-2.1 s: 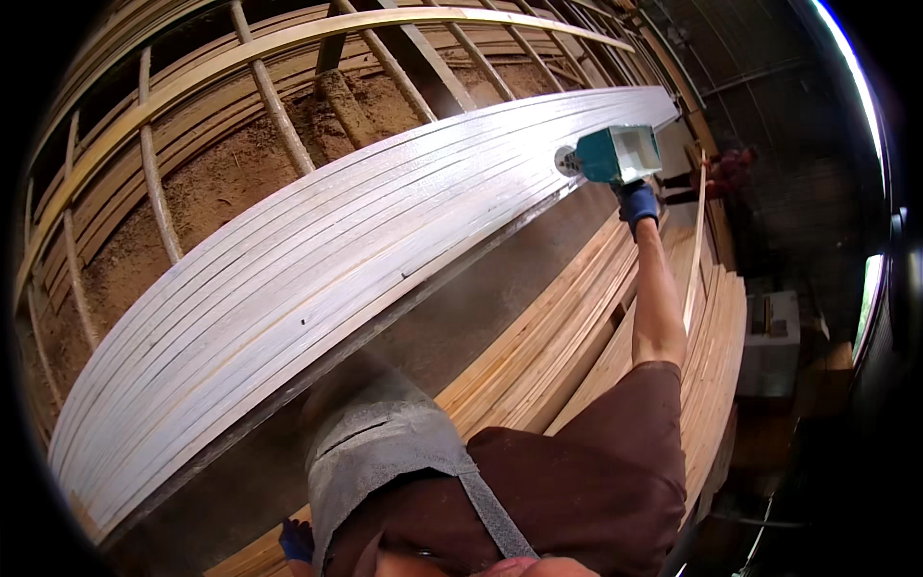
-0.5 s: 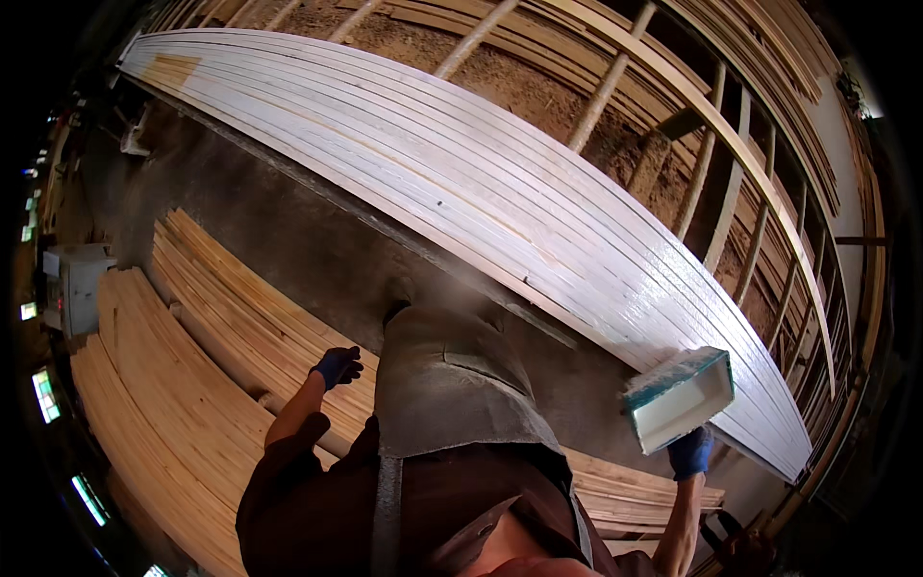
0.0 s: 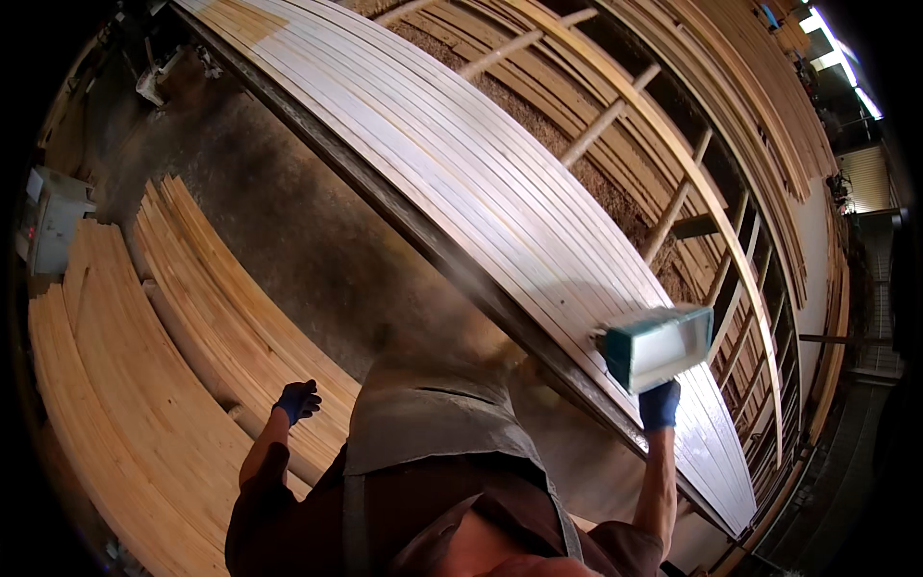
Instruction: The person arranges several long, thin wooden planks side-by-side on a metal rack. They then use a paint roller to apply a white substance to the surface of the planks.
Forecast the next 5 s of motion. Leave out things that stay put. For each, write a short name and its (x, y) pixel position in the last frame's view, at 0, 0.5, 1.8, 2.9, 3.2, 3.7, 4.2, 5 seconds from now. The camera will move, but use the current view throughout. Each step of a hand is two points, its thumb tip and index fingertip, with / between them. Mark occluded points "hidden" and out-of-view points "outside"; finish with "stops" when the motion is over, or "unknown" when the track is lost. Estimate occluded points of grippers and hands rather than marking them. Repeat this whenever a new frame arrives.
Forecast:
teal glue roller with hopper: (656, 348) (374, 56) outside (256, 52) (341, 64) outside outside outside
left hand: (315, 379)/(317, 389) (279, 266)/(281, 269) (170, 189)/(174, 194) (188, 129)/(191, 140) (191, 139)/(193, 147) (170, 163)/(173, 172) (155, 125)/(159, 129) (153, 116)/(156, 118)
right hand: (640, 376)/(644, 373) (419, 103)/(422, 102) outside (290, 104)/(297, 110) (378, 147)/(393, 155) (262, 10)/(269, 10) outside outside

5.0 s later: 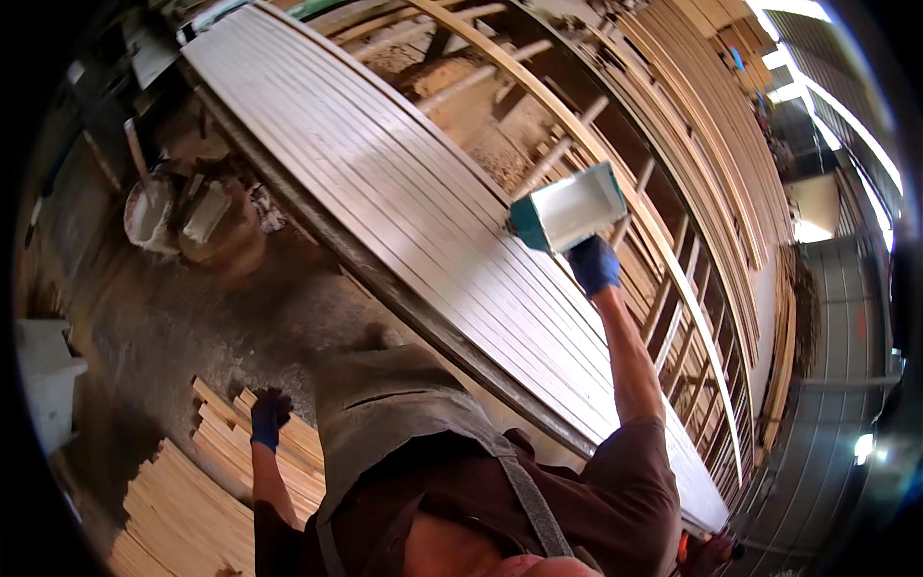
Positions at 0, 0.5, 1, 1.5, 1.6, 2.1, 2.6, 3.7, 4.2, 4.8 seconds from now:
teal glue roller with hopper: (568, 209) (267, 64) (191, 185) (216, 203) (206, 205) (196, 201) stops
bunch of long glue-coated planks: hidden hidden hidden hidden hidden (357, 43) (357, 43) (431, 99) (551, 145) (551, 145)
long thin glue-edged plank: hidden hidden hidden hidden hidden hidden hidden hidden (508, 165) (544, 157)
left hand: (274, 389)/(283, 391) (221, 412)/(227, 424) (220, 426)/(231, 430) (239, 452)/(251, 454) (223, 432)/(235, 434) (202, 337)/(215, 346) (218, 321)/(228, 328) (211, 313)/(217, 328) (211, 255)/(216, 270) (208, 245)/(210, 260)
right hand: (569, 246)/(576, 245) (346, 108)/(349, 115) (224, 210)/(228, 202) (238, 229)/(244, 224) (237, 228)/(247, 220) (278, 210)/(271, 202) (525, 126)/(534, 127) (503, 151)/(499, 157) (472, 158)/(470, 176) (523, 133)/(514, 138)

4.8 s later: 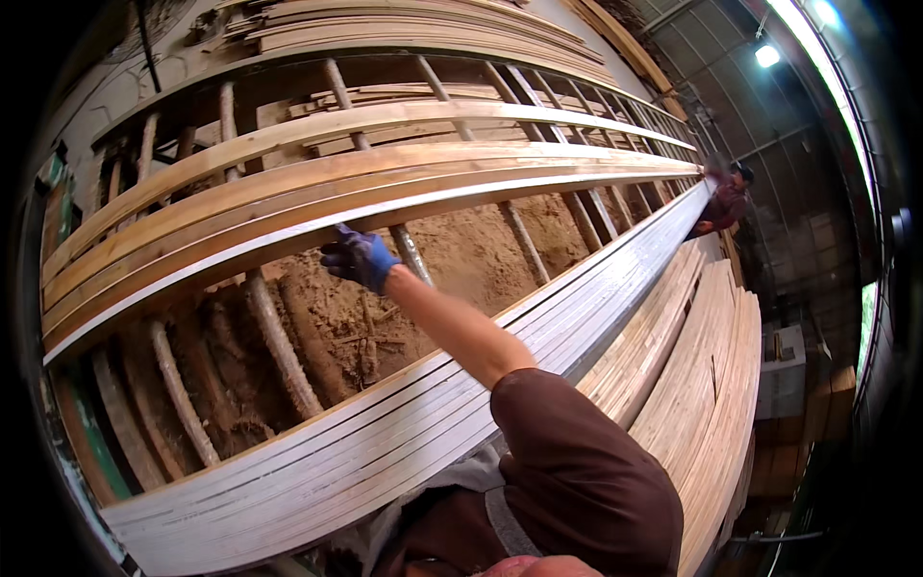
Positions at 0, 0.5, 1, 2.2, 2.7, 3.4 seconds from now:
bunch of long glue-coated planks: (368, 173) (311, 140) (245, 146) (290, 150) stops
long thin glue-edged plank: (375, 213) (317, 167) (256, 171) (346, 252) (291, 137) (291, 137)
bunch of long glue-coated planks: (425, 378) (425, 378) (425, 378) (425, 378) (425, 378) (274, 316)
left hand: (332, 555)/(344, 552) outside/(369, 574) (373, 570)/(382, 565) (379, 558)/(386, 554) outside/(406, 571) (321, 552)/(299, 534)
right hand: (333, 221)/(328, 228) (309, 158)/(309, 159) (309, 143)/(307, 142) (325, 268)/(329, 258) (271, 212)/(271, 212) (333, 244)/(341, 241)

